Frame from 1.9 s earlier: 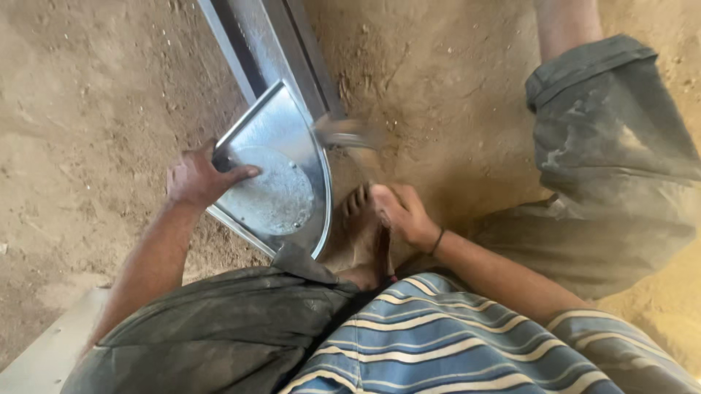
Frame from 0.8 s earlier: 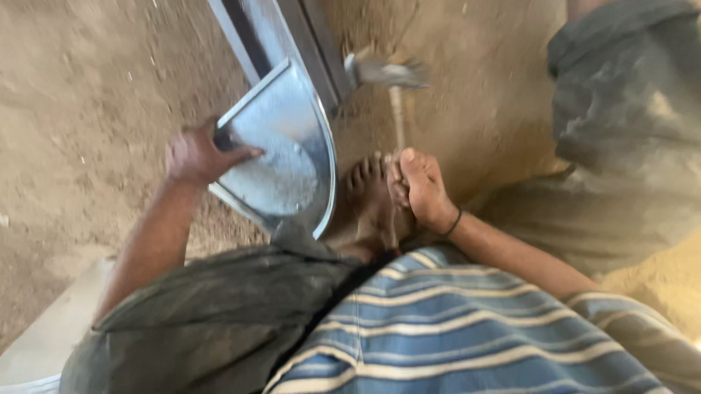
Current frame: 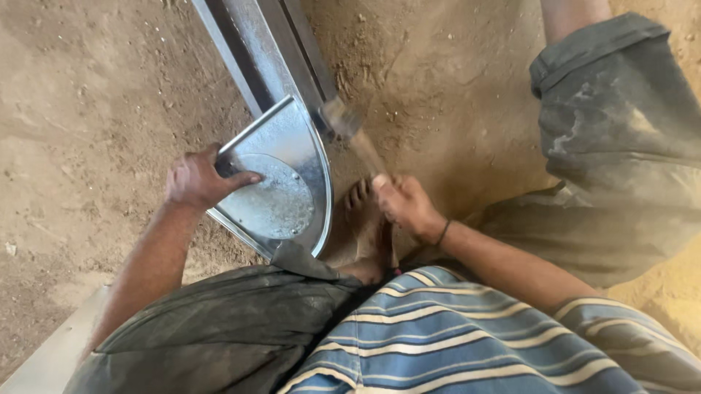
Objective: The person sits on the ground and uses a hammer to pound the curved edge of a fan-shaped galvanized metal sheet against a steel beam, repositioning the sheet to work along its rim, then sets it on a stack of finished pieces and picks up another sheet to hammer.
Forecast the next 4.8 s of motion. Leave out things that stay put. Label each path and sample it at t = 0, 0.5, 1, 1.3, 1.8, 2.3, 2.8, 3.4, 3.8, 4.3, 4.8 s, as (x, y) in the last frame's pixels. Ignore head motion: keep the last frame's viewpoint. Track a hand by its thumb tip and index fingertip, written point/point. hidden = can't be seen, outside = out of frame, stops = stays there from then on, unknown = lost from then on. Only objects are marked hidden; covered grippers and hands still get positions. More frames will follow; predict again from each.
wooden-handled hammer: (367, 155) (398, 164) (382, 149) (374, 155) (401, 144) (394, 153) (393, 150) (376, 151) (389, 150) (363, 151) (364, 158)
fan-shaped galvanized metal sheet: (274, 184) (276, 187) (271, 189) (273, 189) (275, 191) (256, 193) (267, 187) (264, 190) (265, 196) (260, 195) (260, 200)
left hand: (264, 184)/(224, 147) (261, 183)/(221, 150) (256, 188)/(219, 159) (259, 188)/(221, 153) (275, 153)/(254, 142) (260, 132)/(239, 152) (261, 122)/(240, 147) (262, 127)/(239, 151) (261, 131)/(238, 154) (262, 137)/(238, 151) (268, 134)/(240, 146)
right hand: (382, 185)/(388, 212) (395, 179)/(392, 205) (392, 181)/(394, 208) (389, 187)/(394, 212) (399, 176)/(405, 172) (398, 186)/(408, 198) (397, 184)/(405, 197) (386, 184)/(384, 205) (390, 181)/(388, 205) (375, 186)/(380, 204) (379, 180)/(382, 202)

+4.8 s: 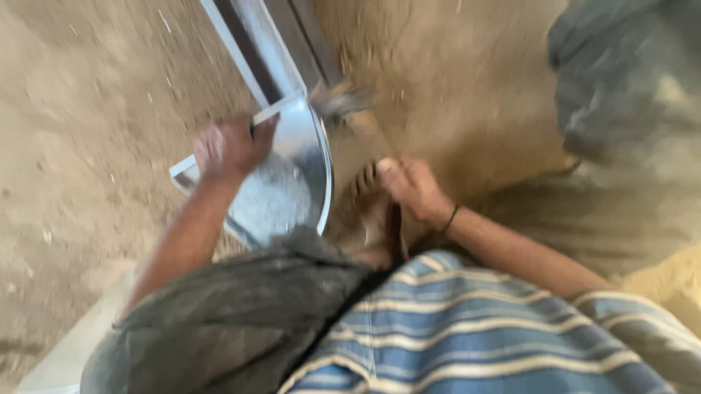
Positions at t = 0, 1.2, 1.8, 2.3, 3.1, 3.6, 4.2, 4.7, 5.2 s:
wooden-handled hammer: (375, 140) (370, 127) (373, 130) (367, 130) (404, 119) (404, 113) (398, 123) (400, 140) (400, 139)
fan-shaped galvanized metal sheet: (272, 186) (268, 179) (271, 180) (270, 181) (237, 115) (206, 98) (204, 87) (204, 104) (204, 94)
left hand: (276, 119)/(249, 132) (273, 123)/(250, 136) (276, 124)/(251, 138) (262, 115)/(238, 130) (203, 121)/(208, 129) (181, 111)/(165, 114) (173, 92)/(156, 102) (179, 102)/(163, 104) (177, 96)/(176, 101)
right hand: (391, 163)/(394, 185) (382, 154)/(385, 180) (386, 157)/(387, 183) (380, 150)/(384, 178) (397, 140)/(401, 160) (395, 144)/(400, 160) (395, 164)/(408, 160) (405, 173)/(403, 180) (403, 171)/(401, 173)

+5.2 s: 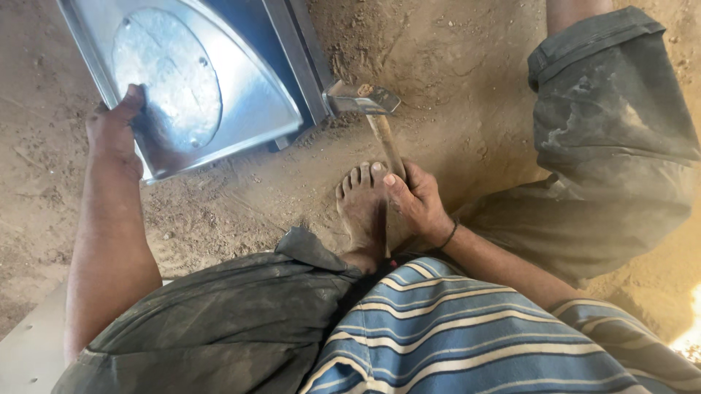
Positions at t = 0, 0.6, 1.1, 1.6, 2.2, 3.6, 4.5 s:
wooden-handled hammer: (387, 144) (389, 142) (362, 149) (393, 123) (388, 136) (384, 136) (380, 124)
fan-shaped galvanized metal sheet: (175, 82) (181, 75) (180, 94) (194, 85) (200, 93) (213, 101) (213, 100)
left hand: (145, 80)/(141, 87) (148, 70)/(112, 80) (153, 84)/(131, 78) (162, 82)/(140, 76) (169, 88)/(142, 84) (188, 84)/(155, 87) (171, 109)/(146, 107)
right hand: (389, 177)/(385, 179) (390, 177)/(386, 183) (378, 174)/(377, 194) (401, 158)/(395, 180) (393, 169)/(390, 186) (391, 167)/(389, 185) (391, 151)/(391, 175)

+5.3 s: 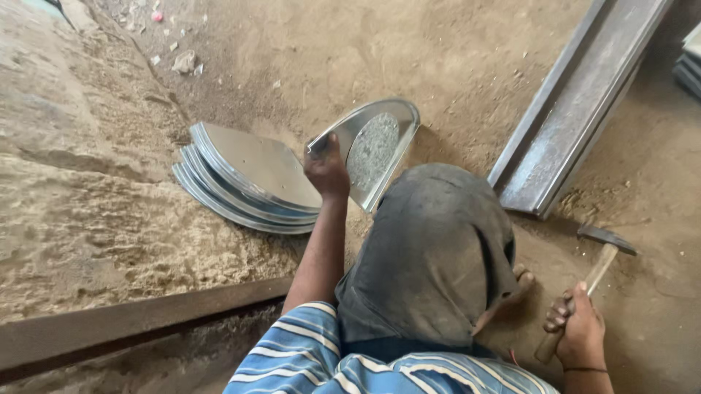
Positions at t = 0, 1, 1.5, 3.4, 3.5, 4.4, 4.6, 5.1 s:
wooden-handled hammer: (595, 276) (592, 280) (589, 281) (564, 278) stops
fan-shaped galvanized metal sheet: (370, 151) (381, 159) (390, 168) (263, 162) stops
fan-shaped galvanized metal sheet: (694, 42) (694, 42) (694, 42) (694, 42) (694, 42) outside (607, 162) (649, 182)
left hand: (323, 138)/(318, 139) (359, 135)/(359, 126) (402, 134)/(407, 138) unknown
right hand: (580, 280)/(567, 295) (583, 273)/(574, 288) (585, 270)/(575, 284) (599, 277)/(612, 281) (655, 230)/(663, 235) (675, 149)/(677, 159) (563, 203)/(572, 204) (612, 233)/(619, 228)

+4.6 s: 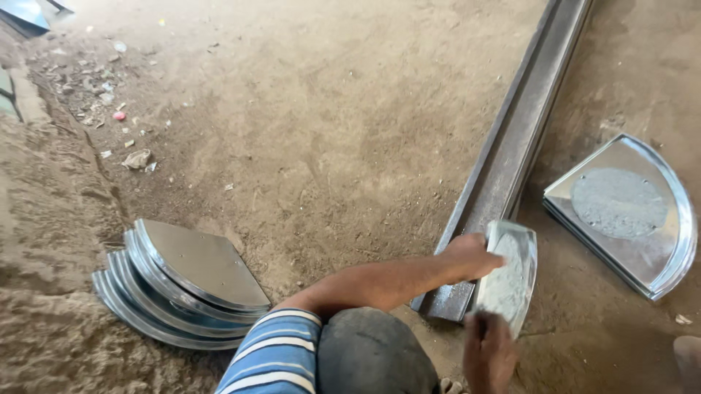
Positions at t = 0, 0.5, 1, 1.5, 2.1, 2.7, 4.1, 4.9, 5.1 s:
wooden-handled hammer: outside outside outside outside (494, 380) (520, 369) (500, 354) (489, 356) (517, 376)
fan-shaped galvanized metal sheet: (506, 279) (540, 297) (504, 279) (419, 225) (421, 237) stops
left hand: (496, 258)/(484, 253) (502, 238)/(495, 231) (470, 252)/(447, 256) (403, 226)/(383, 224) (405, 231)/(378, 219) (412, 231)/(392, 224) (402, 229)/(375, 217) (403, 230)/(382, 226) (405, 232)/(380, 224)
right hand: (483, 311)/(491, 312) (527, 340)/(533, 336) (529, 331)/(523, 320) outside outside outside outside outside outside

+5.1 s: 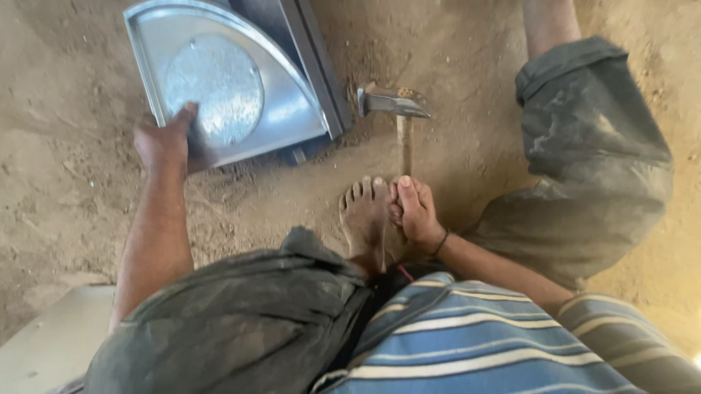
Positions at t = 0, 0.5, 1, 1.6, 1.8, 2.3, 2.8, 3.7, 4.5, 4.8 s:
wooden-handled hammer: (404, 144) (387, 132) (373, 145) (372, 145) (400, 154) (389, 138) (369, 153) (368, 156) (409, 154) (404, 155)
fan-shaped galvanized metal sheet: (219, 90) (225, 94) (229, 98) (234, 102) (236, 105) (238, 104) (240, 109) (250, 118) (257, 131) (260, 130)
left hand: (198, 98)/(167, 114) (201, 105)/(167, 111) (205, 111)/(167, 116) (215, 109)/(174, 112) (211, 112)/(185, 120) (215, 114)/(179, 115) (221, 116)/(181, 112) (229, 127)/(193, 121) (236, 134)/(202, 124) (240, 136)/(201, 120)

